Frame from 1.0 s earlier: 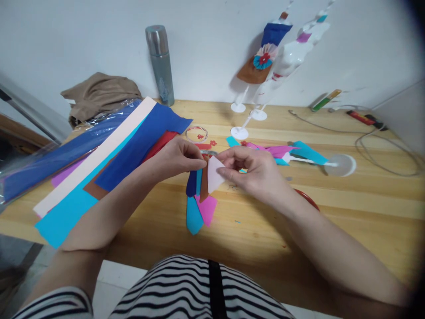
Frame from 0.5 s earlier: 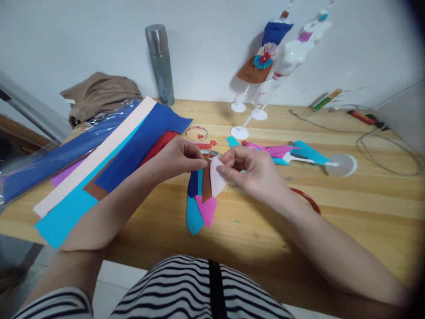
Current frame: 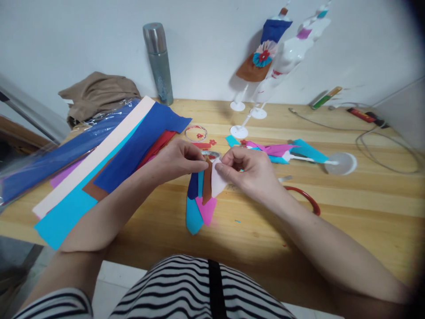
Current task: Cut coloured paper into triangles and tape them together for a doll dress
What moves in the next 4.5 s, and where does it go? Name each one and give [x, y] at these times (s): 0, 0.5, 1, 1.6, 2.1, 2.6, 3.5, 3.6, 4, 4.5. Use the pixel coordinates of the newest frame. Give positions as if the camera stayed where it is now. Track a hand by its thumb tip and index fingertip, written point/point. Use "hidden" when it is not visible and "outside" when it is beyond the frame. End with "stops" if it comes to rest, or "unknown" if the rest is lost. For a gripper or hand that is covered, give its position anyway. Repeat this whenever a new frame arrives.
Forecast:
bunch of blue, teal, brown and pale pink paper triangles: [207, 181] [207, 182] [208, 181] [209, 184] [210, 184] [204, 185] [189, 164] stops
left hand: [207, 166]/[200, 172] [208, 167]/[199, 174] [209, 169]/[203, 175] [211, 172]/[200, 178] [217, 176]/[204, 179] [214, 173]/[204, 177] [196, 144]/[182, 149] [195, 143]/[181, 148] [196, 145]/[186, 152] [199, 149]/[188, 153]
right hand: [216, 165]/[226, 172] [216, 165]/[227, 173] [214, 165]/[229, 170] [216, 170]/[222, 171] [217, 170]/[226, 175] [209, 170]/[214, 172] [214, 165]/[226, 168] [206, 185]/[214, 186] [204, 192]/[190, 195] [218, 193]/[220, 192]

